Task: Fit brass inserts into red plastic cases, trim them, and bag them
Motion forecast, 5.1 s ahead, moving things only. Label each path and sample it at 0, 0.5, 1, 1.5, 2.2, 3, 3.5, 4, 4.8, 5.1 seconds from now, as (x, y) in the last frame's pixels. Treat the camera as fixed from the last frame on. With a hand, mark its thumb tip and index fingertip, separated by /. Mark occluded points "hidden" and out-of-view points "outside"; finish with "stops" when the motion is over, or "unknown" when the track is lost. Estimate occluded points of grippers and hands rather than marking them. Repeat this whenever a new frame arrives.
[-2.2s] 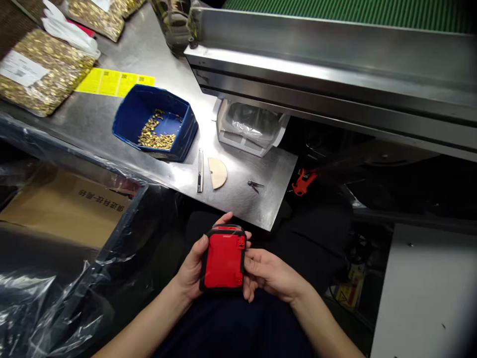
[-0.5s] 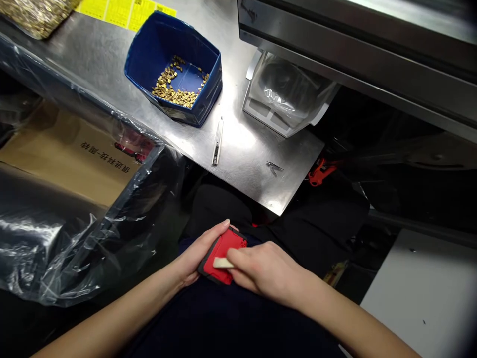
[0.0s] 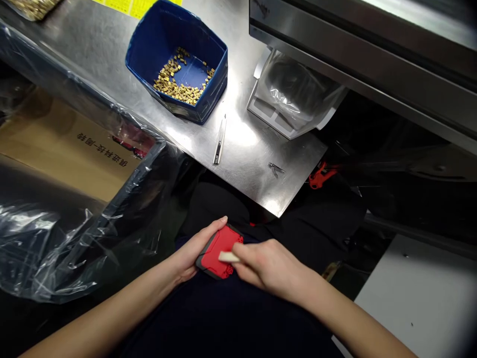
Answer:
red and black plastic case: (220, 253) (218, 250) (219, 249) (218, 247) (213, 242) (233, 237) (233, 238) (232, 238) (252, 222) (278, 205)
beige half-round pad: (229, 257) (226, 247) (229, 247) (236, 242) (244, 176) (247, 166) stops
orange air blow gun: (322, 176) (322, 176) (322, 176) (322, 176) (322, 176) (321, 202) (312, 254) (277, 248) (331, 197) (312, 176)
left hand: (226, 218)/(233, 240) (226, 217)/(234, 237) (228, 216)/(235, 233) (228, 213)/(235, 232) (214, 211)/(227, 218) (237, 215)/(240, 211) (239, 220)/(241, 216) (236, 221)/(242, 215) (257, 207)/(261, 200) (294, 200)/(285, 189)
right hand: (241, 265)/(246, 267) (237, 260)/(240, 261) (237, 260)/(240, 262) (237, 255)/(241, 258) (246, 174)/(249, 169) (323, 199)/(315, 190) (332, 260)/(326, 257) (296, 255)/(297, 250) (338, 198)/(330, 186) (322, 173)/(314, 167)

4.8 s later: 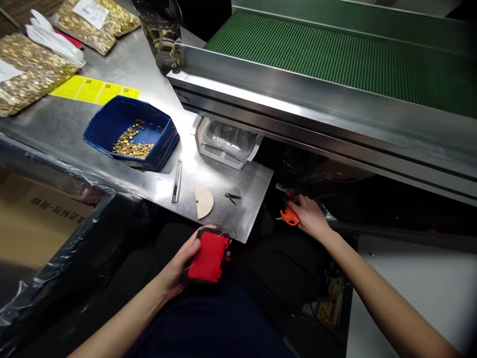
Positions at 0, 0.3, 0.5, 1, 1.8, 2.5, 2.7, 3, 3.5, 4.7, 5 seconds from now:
red and black plastic case: (208, 257) (235, 233) (237, 233) (230, 227) (230, 227) (230, 227) (230, 227) (230, 227) (230, 227) (251, 239) (291, 289)
orange air blow gun: (290, 215) (274, 199) (272, 199) (281, 194) stops
small clear plastic bag: hidden hidden hidden (243, 204) (263, 185) (300, 257) (301, 257) (316, 257) (267, 282) (196, 257) (220, 263)
left hand: (203, 240)/(215, 232) (243, 226)/(240, 216) (242, 223)/(237, 215) (232, 187)/(230, 193) (262, 172)/(254, 177) (300, 246)/(288, 245) (295, 242)/(289, 241) (309, 255)/(304, 243) (265, 258)/(262, 265) (180, 252)/(175, 258) (212, 253)/(200, 260)
right hand: (296, 215)/(287, 205) (280, 194)/(274, 190) (282, 196)/(273, 187) (307, 216)/(313, 208) (286, 218)/(282, 209) (309, 258)/(296, 255) (310, 256)/(298, 252) (305, 257)/(303, 263) (271, 302)/(270, 292) (262, 245)/(255, 242) (292, 319)/(286, 305)

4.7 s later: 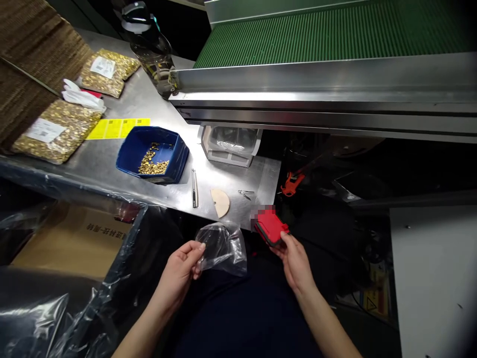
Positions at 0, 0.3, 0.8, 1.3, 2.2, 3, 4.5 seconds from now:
red and black plastic case: (270, 227) (309, 257) (276, 254) (269, 245) (259, 244) (259, 274) (256, 280)
small clear plastic bag: (222, 249) (243, 251) (267, 232) (265, 236) (257, 239) (254, 282) (260, 275)
left hand: (207, 245)/(204, 252) (234, 242)/(226, 250) (249, 250)/(252, 248) (268, 259)/(278, 254) (271, 262)/(276, 266) (260, 270)/(272, 253) (253, 246)/(256, 246)
right hand: (281, 231)/(275, 230) (316, 283)/(308, 273) (280, 272)/(282, 276) (276, 267)/(273, 267) (268, 253)/(268, 257) (279, 276)/(278, 281) (260, 286)/(256, 268)

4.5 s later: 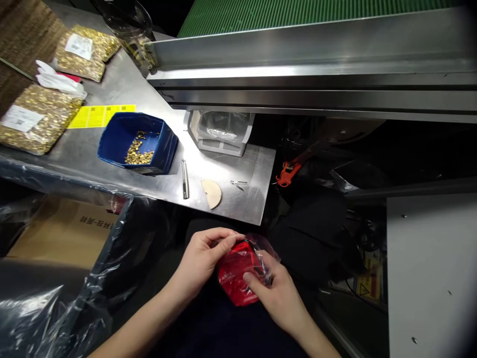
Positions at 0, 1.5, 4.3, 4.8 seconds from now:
left hand: (240, 238)/(243, 239) (85, 185)/(85, 186) unknown

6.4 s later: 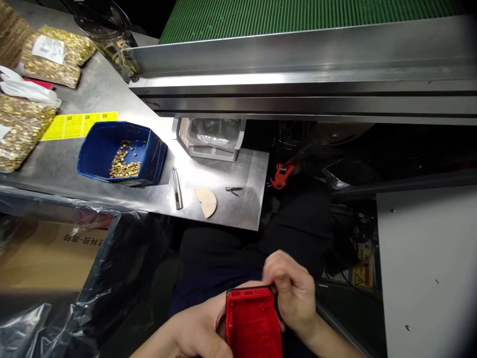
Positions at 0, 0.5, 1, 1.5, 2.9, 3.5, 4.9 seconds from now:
red and black plastic case: (253, 323) (249, 322) (231, 324) (223, 326) (226, 336) (233, 334) (222, 302)
metal nail clipper: (234, 190) (234, 190) (234, 190) (236, 208) (214, 295) (235, 271) (227, 184)
left hand: outside/(273, 303) outside/(270, 291) outside/(253, 285) (204, 345)/(240, 280) (229, 339)/(246, 294) (229, 353)/(247, 271) (201, 250)/(235, 242)
right hand: (281, 267)/(269, 286) (302, 265)/(280, 274) (256, 215)/(254, 216) (241, 211)/(243, 209) (235, 305)/(227, 302) (257, 262)/(254, 258) (255, 320)/(252, 288)

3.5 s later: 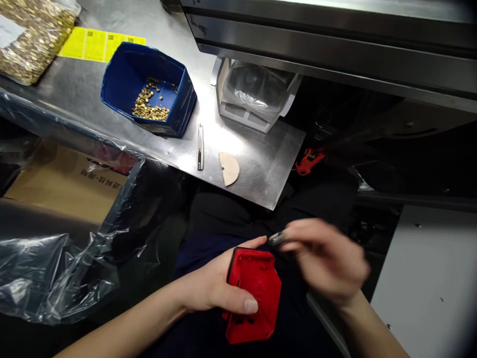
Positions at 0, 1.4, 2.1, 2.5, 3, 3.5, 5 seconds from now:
red and black plastic case: (253, 294) (245, 264) (249, 241) (250, 241) (262, 230) (251, 232) (247, 237)
metal nail clipper: (277, 239) (256, 153) stops
left hand: (256, 311)/(266, 242) (229, 210)/(260, 213) (239, 196)/(264, 200) (238, 196)/(262, 200) (239, 197)/(258, 189) (248, 193)/(257, 195) (241, 209)/(252, 217)
right hand: (292, 236)/(291, 231) (285, 289)/(280, 259) (282, 293)/(277, 257) (275, 297)/(272, 261) (275, 250)/(265, 248) (258, 249)/(251, 254) (247, 261)/(245, 256)

